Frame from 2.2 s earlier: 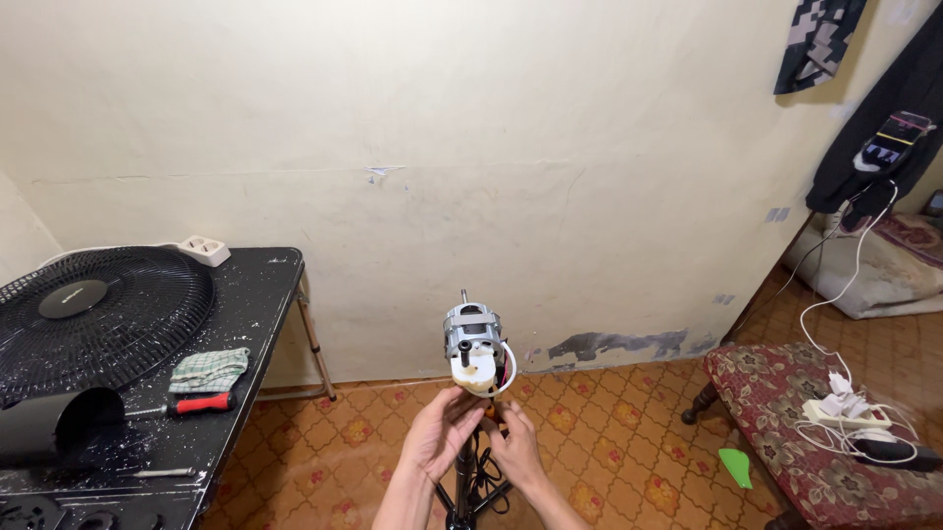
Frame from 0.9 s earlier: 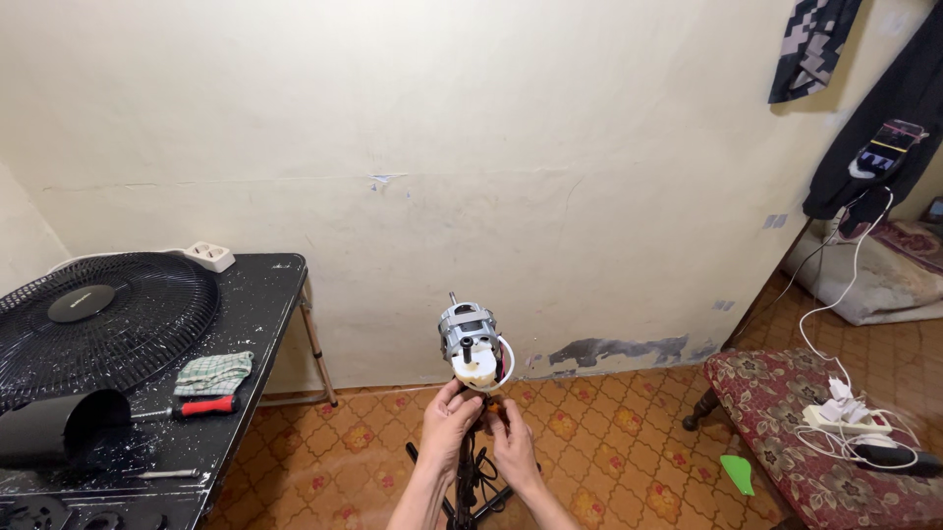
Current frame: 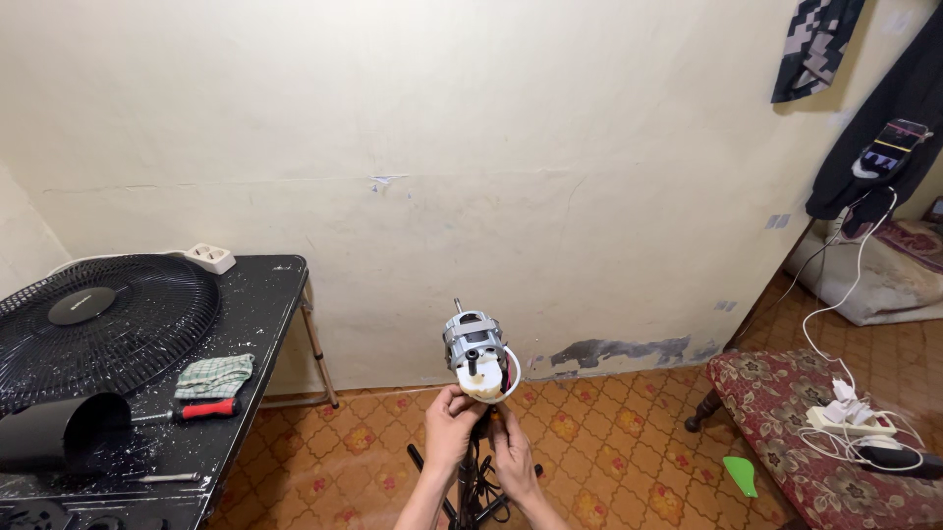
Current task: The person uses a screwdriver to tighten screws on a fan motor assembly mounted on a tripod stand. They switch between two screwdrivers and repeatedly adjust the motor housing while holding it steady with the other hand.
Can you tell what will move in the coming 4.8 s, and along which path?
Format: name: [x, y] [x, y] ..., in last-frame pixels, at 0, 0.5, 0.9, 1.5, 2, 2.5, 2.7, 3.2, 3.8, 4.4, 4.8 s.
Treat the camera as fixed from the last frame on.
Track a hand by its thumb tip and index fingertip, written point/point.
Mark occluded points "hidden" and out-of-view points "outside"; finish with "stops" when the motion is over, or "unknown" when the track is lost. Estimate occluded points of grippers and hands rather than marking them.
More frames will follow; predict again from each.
screwdriver with orange and red handle: [497, 418] [493, 417] [496, 419] [500, 427] [493, 430] [493, 424] [498, 419] [504, 417] [502, 435] [509, 439] [502, 443]
left hand: [482, 402]/[476, 389] [483, 401]/[476, 391] [488, 403]/[480, 393] [487, 417]/[483, 412] [487, 420]/[484, 420] [479, 398]/[460, 363] [474, 391]/[458, 361] [489, 392]/[474, 358] [492, 391]/[468, 333] [497, 384]/[493, 337] [502, 385]/[498, 338]
right hand: [496, 423]/[494, 400] [495, 424]/[492, 402] [495, 428]/[492, 402] [491, 427]/[493, 414] [474, 444]/[496, 428] [483, 426]/[493, 424] [488, 422]/[497, 422] [502, 421]/[504, 411] [491, 432]/[493, 425] [493, 431]/[492, 423] [491, 442]/[503, 434]

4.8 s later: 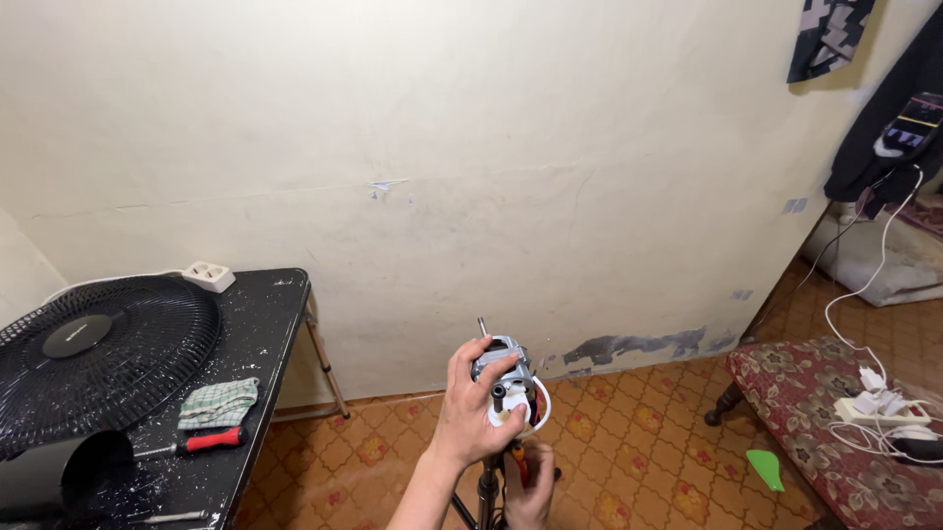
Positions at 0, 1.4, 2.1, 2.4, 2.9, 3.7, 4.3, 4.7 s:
silver fan motor with white gearbox: [504, 380] [494, 385] [485, 373] [479, 369] [473, 361] [494, 360] stops
screwdriver with orange and red handle: [520, 459] [517, 454] [513, 449] [502, 452] [499, 445] [517, 442] stops
left hand: [520, 408]/[513, 357] [515, 451]/[455, 393] [505, 441]/[503, 435] [500, 433]/[494, 427] [496, 424]/[488, 407] [506, 422]/[503, 408] stops
right hand: [509, 458]/[521, 449] [520, 457]/[512, 440] [513, 460]/[509, 445] [504, 464]/[499, 451] [505, 449]/[500, 441] [511, 450]/[508, 434] [503, 446]/[515, 441] [514, 457]/[506, 436]

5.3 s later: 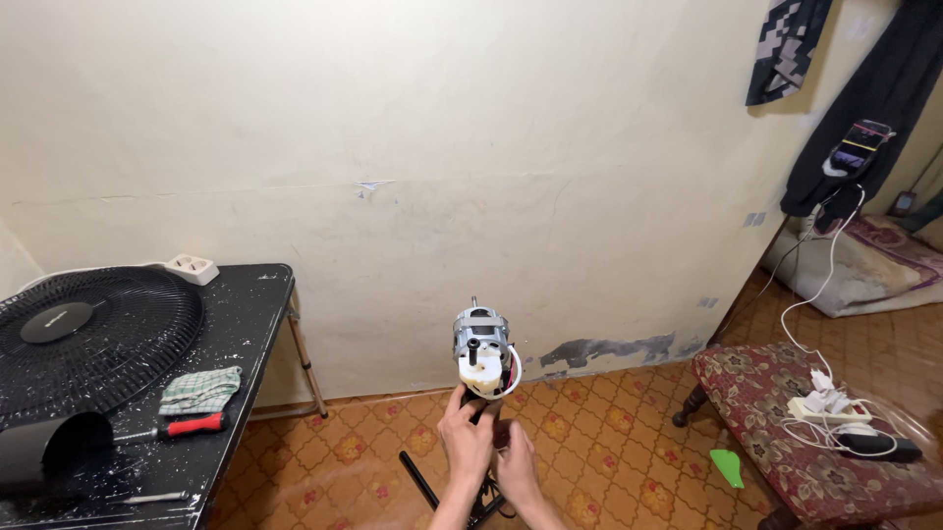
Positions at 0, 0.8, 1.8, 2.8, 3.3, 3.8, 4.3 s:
silver fan motor with white gearbox: [483, 347] [470, 347] [487, 337] [490, 348] [475, 359] [464, 354] [475, 357]
left hand: [493, 405]/[488, 396] [496, 415]/[475, 411] [496, 412]/[488, 408] [486, 393]/[488, 333] [487, 428]/[451, 369] [487, 417]/[449, 386] [485, 413]/[490, 349]
right hand: [488, 440]/[496, 428] [490, 431]/[496, 422] [488, 437]/[481, 424] [506, 433]/[502, 426] stops

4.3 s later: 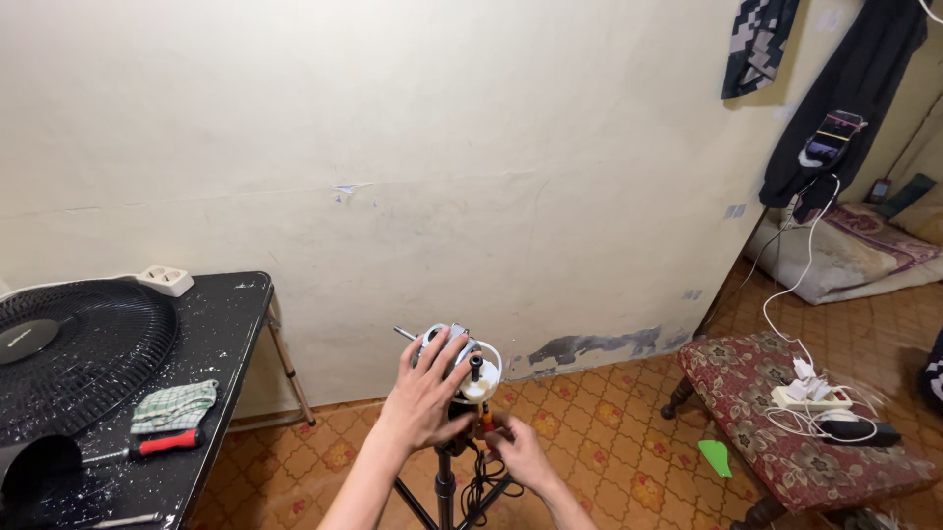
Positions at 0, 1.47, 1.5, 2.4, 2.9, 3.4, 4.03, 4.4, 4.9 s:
silver fan motor with white gearbox: [455, 362] [447, 362] [447, 362] [443, 367] [431, 359] [424, 360] [425, 364] stops
left hand: [468, 419]/[470, 354] [474, 398]/[461, 351] [474, 398]/[460, 352] [488, 413]/[466, 420] [469, 396]/[456, 398] [464, 399]/[448, 394] stops
right hand: [488, 432]/[482, 417] [478, 422]/[481, 413] [476, 423]/[481, 414] [476, 420]/[484, 411] [468, 427]/[474, 408] [468, 425]/[472, 411] [469, 428]/[471, 421] stops

